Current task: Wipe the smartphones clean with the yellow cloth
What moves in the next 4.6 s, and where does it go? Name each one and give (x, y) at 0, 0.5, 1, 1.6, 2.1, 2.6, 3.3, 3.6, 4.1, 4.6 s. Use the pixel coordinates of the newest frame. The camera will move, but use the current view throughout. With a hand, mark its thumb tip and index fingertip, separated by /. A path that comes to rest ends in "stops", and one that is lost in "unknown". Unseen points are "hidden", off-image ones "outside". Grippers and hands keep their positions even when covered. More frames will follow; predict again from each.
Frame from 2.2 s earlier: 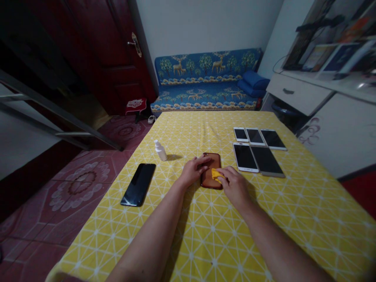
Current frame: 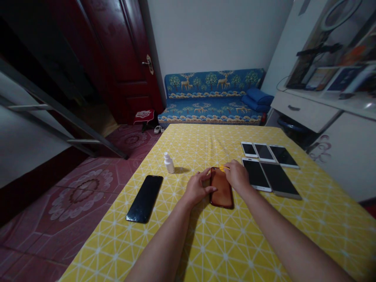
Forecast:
yellow cloth: (222, 168) (210, 170) (221, 168) (224, 193) (223, 185) (220, 170) (220, 203) (217, 192) (220, 169) (217, 177)
left hand: (218, 190)/(212, 167) (219, 190)/(212, 168) (217, 189)/(216, 169) (218, 189)/(216, 170) (217, 189)/(216, 170) (217, 189)/(210, 165) (216, 189)/(211, 165) (210, 182)/(211, 166) (216, 189)/(209, 162) (219, 202)/(213, 166)
right hand: (226, 167)/(223, 168) (214, 168)/(210, 169) (226, 167)/(221, 165) (229, 195)/(221, 196) (229, 185)/(223, 190) (222, 169)/(220, 173) (227, 203)/(217, 209) (224, 193)/(217, 198) (223, 168)/(217, 168) (223, 179)/(215, 180)

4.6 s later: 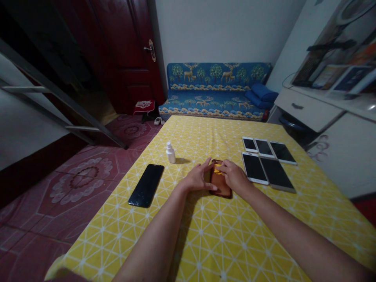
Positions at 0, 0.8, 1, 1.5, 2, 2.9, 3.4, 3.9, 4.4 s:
white smartphone in brown case: (220, 179) (220, 178) (221, 179) (221, 177) (222, 179) (222, 179) (222, 179) (222, 178) (219, 169)
yellow cloth: (217, 169) (227, 200) (225, 200) (215, 197) (240, 209) (231, 171) (233, 182) (235, 182) (227, 180)
left hand: (219, 192)/(214, 158) (213, 199)/(216, 163) (213, 191)/(217, 164) (218, 191)/(217, 163) (218, 192)/(217, 164) (219, 193)/(218, 164) (220, 194)/(218, 165) (219, 192)/(218, 171) (228, 184)/(219, 169)
right hand: (223, 171)/(215, 172) (237, 201)/(225, 204) (236, 203)/(223, 203) (225, 201)/(213, 201) (241, 199)/(236, 197) (232, 167)/(230, 172) (232, 179)/(232, 182) (234, 180)/(234, 183) unknown

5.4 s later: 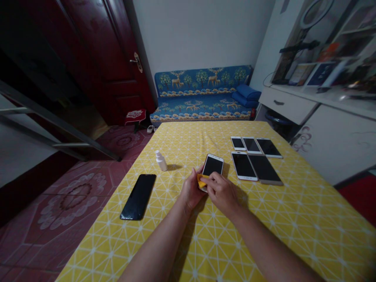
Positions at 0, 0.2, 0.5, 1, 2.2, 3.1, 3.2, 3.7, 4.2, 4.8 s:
white smartphone in brown case: (211, 172) (216, 177) (217, 182) (215, 176) (211, 168) (195, 163) (196, 162) (197, 163) stops
yellow cloth: (202, 180) (210, 172) (222, 164) (227, 163) (205, 174) (209, 179) (207, 180) (207, 181) (206, 181) (212, 179)
left hand: (197, 166)/(207, 164) (207, 174)/(211, 168) (212, 179)/(215, 168) (209, 177)/(211, 165) (202, 170)/(206, 162) (190, 166)/(187, 156) (191, 166)/(189, 156) stops
right hand: (211, 183)/(200, 179) (218, 177)/(207, 170) (229, 169)/(221, 161) (234, 169)/(228, 160) (213, 177)/(202, 173) (216, 181)/(205, 179) (214, 182)/(203, 180) (212, 182)/(202, 181) (213, 182)/(202, 181) (219, 181)/(207, 180)

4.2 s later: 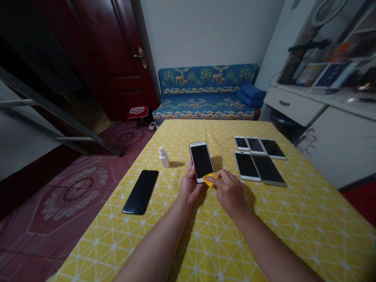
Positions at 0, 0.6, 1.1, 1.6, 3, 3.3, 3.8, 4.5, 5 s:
white smartphone in brown case: (201, 161) (202, 162) (208, 167) (214, 171) (205, 166) (205, 166) (208, 165) (206, 165) (214, 171)
yellow cloth: (209, 179) (215, 178) (218, 176) (224, 161) (212, 179) (225, 169) (224, 167) (215, 168) (221, 163)
left hand: (196, 164)/(195, 155) (196, 165)/(195, 155) (202, 168)/(202, 158) (208, 171)/(208, 160) (200, 168)/(199, 159) (199, 168)/(200, 159) (202, 168)/(204, 160) (203, 167)/(202, 158) (210, 172)/(211, 163)
right hand: (215, 181)/(205, 179) (221, 179)/(210, 178) (230, 177)/(215, 175) (235, 167)/(222, 160) (220, 179)/(212, 177) (225, 169)/(226, 164) (225, 170)/(224, 164) (216, 173)/(216, 170) (222, 167)/(222, 166)

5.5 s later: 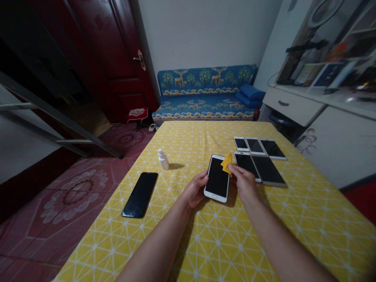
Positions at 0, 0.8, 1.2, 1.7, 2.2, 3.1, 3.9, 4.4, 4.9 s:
white smartphone in brown case: (218, 179) (219, 182) (219, 184) (218, 191) (219, 195) (212, 178) (219, 180) (213, 172) (204, 166)
yellow cloth: (227, 163) (231, 164) (232, 166) (226, 169) (222, 170) hidden (227, 163) (222, 167) (219, 171)
left hand: (212, 177)/(216, 168) (212, 181)/(218, 171) (212, 181)/(219, 173) (211, 185)/(219, 180) (211, 187)/(219, 183) (204, 177)/(209, 174) (213, 184)/(217, 180) (210, 176)/(212, 169) (205, 170)/(206, 166)
right hand: (228, 165)/(228, 165) (232, 164)/(232, 165) (231, 166)/(231, 168) (226, 170)/(226, 171) (225, 172)/(223, 170) unknown

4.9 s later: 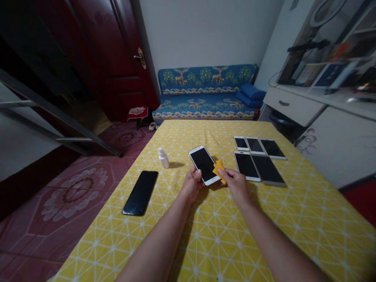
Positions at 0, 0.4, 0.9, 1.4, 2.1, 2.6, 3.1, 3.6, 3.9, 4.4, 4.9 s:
white smartphone in brown case: (204, 165) (201, 163) (204, 167) (206, 169) (200, 163) (202, 166) (206, 169) (200, 163) (200, 163) (212, 168) (216, 177)
yellow cloth: (219, 170) (217, 171) (224, 170) (225, 169) (217, 173) (219, 171) (225, 167) (217, 172) (216, 173) (231, 167) (233, 166)
left hand: (205, 169)/(206, 165) (203, 168)/(202, 163) (202, 167)/(206, 167) (207, 175)/(204, 162) (203, 169)/(197, 159) (205, 171)/(201, 160) (208, 174)/(206, 165) (204, 169)/(197, 159) (204, 169)/(198, 159) (189, 161)/(205, 163) (206, 174)/(209, 177)
right hand: (218, 169)/(219, 176) (216, 170)/(216, 177) (223, 168)/(221, 173) (224, 166)/(223, 170) (215, 171)/(216, 177) (219, 169)/(220, 175) (225, 167)/(225, 171) (215, 171)/(215, 177) (214, 172)/(214, 176) (230, 164)/(232, 167) (231, 164)/(232, 168)

